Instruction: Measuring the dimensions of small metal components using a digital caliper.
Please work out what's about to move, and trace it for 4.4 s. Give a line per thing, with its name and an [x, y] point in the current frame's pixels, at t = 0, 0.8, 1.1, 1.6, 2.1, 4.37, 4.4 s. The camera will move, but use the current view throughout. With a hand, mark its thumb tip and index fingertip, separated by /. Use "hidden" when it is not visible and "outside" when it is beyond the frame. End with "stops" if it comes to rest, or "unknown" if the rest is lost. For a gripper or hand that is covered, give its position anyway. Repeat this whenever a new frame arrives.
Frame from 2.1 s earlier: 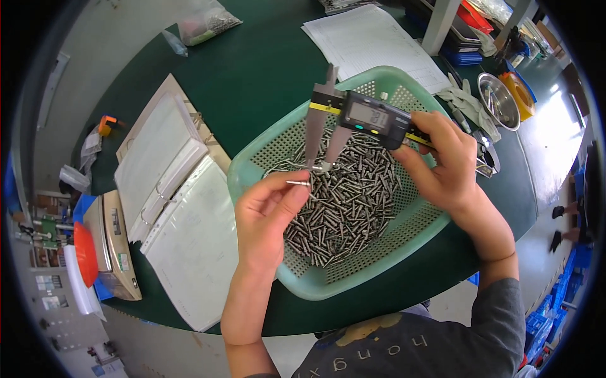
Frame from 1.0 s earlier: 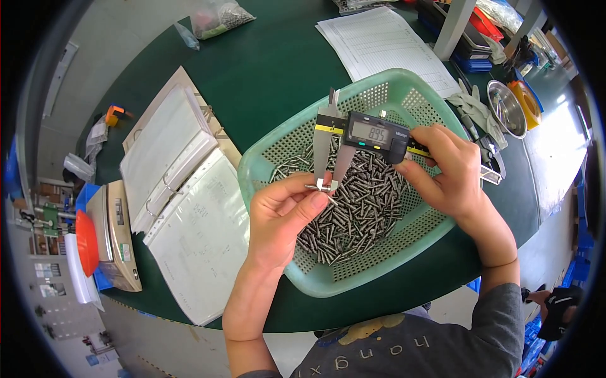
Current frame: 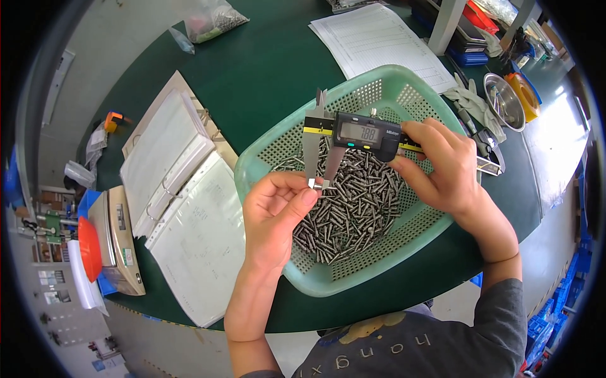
digital caliper: [361, 133] [362, 118] [363, 122] [368, 128] [365, 132] [360, 137] [361, 136]
left hand: [311, 196]/[305, 185] [350, 238]/[357, 214] [346, 236]/[346, 230] [310, 194]/[310, 177] [315, 195]/[313, 180] [320, 204]/[306, 187] [320, 204]/[306, 188]

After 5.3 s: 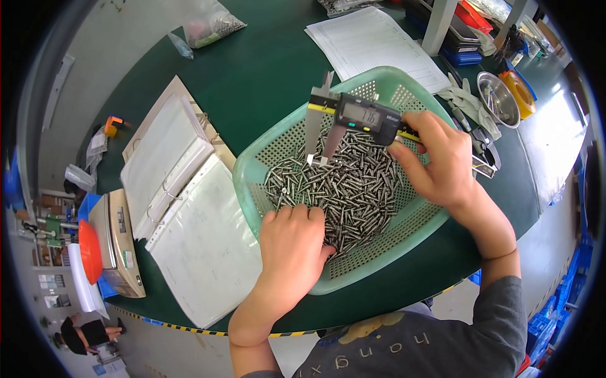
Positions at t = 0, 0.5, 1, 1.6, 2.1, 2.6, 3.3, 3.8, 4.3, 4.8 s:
digital caliper: [362, 115] [358, 123] [364, 126] [360, 131] [361, 132] [363, 126] [353, 137] [362, 117] [357, 125] [370, 125]
small metal pin: hidden [327, 208] [319, 184] [326, 191] [324, 187] [313, 184] [319, 192] hidden hidden hidden
left hand: [324, 245]/[313, 228] [323, 214]/[322, 207] [306, 194]/[306, 175] [314, 203]/[314, 181] [311, 197]/[307, 177] [306, 194]/[296, 175] [318, 198]/[303, 172] [322, 247]/[312, 234] [319, 230]/[318, 226] [314, 196]/[312, 179]
right hand: [390, 149]/[403, 124] [391, 150]/[403, 124] [393, 155]/[403, 127] [390, 158]/[400, 131] [389, 160]/[408, 137] [395, 153]/[404, 123] [386, 162]/[403, 141] [391, 148]/[406, 124] [390, 150]/[402, 127] [395, 156]/[409, 127]

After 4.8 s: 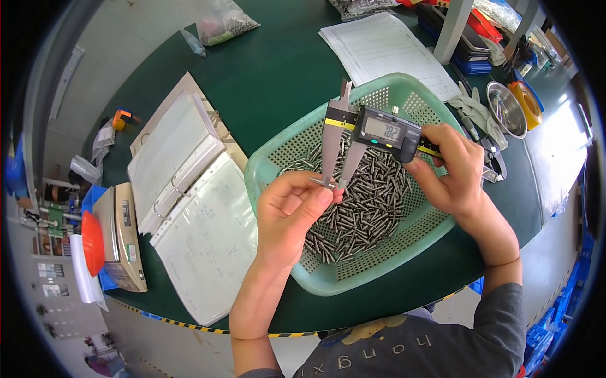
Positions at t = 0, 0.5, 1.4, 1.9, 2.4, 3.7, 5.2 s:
digital caliper: [383, 129] [376, 131] [371, 124] [379, 128] [374, 132] [382, 123] [380, 117]
left hand: [326, 198]/[324, 181] [328, 199]/[326, 183] [310, 221]/[307, 213] [333, 193]/[326, 176] [329, 198]/[324, 178] [317, 189]/[312, 180] [323, 190]/[322, 175]

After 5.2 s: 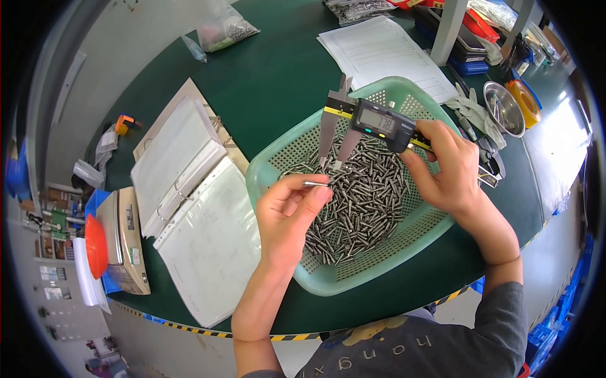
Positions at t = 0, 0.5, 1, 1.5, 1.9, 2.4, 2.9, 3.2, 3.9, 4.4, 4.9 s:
digital caliper: [377, 120] [369, 140] [372, 124] [369, 137] [366, 134] [376, 132] [419, 98] [419, 99] [421, 102] [418, 102] [413, 105]
small metal pin: [316, 184] [334, 196] [331, 172] [324, 184] [322, 184] [337, 185] [362, 158] [365, 157] [364, 161] stops
left hand: [323, 192]/[321, 178] [341, 208]/[337, 190] [333, 194]/[328, 177] [307, 183]/[303, 158] [309, 185]/[304, 158] [337, 194]/[332, 178] [370, 169]/[361, 165] [370, 168]/[363, 165] [371, 173]/[362, 168] stops
right hand: [403, 154]/[416, 129] [397, 168]/[413, 146] [400, 155]/[418, 136] [398, 165]/[412, 140] [395, 164]/[411, 143] [402, 163]/[416, 142] [440, 126]/[442, 111] [441, 124]/[441, 109] [442, 128]/[442, 113] [436, 130]/[440, 111] [432, 132]/[435, 114]

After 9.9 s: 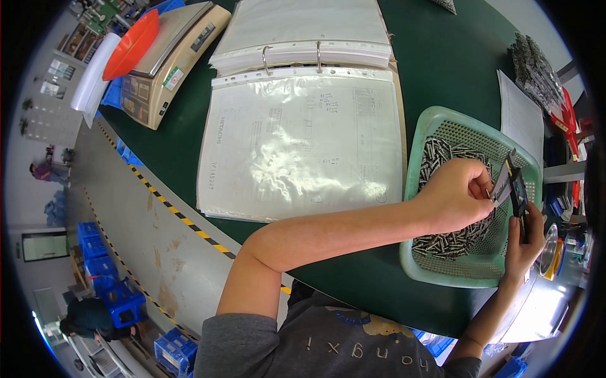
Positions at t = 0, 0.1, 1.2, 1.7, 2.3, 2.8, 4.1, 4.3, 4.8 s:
digital caliper: [518, 190] [518, 190] [501, 203] [508, 204] [505, 205] [527, 183] [513, 192] [511, 189] [506, 188]
small metal pin: hidden hidden [492, 186] [495, 206] [495, 210] [484, 186] [472, 195] stops
right hand: [515, 217]/[528, 201] [515, 217]/[527, 203] [499, 220]/[513, 205] [499, 223]/[514, 213] [496, 223]/[510, 220] [516, 209]/[532, 219] [511, 224]/[529, 201] [508, 221]/[527, 206] [505, 220]/[523, 211]

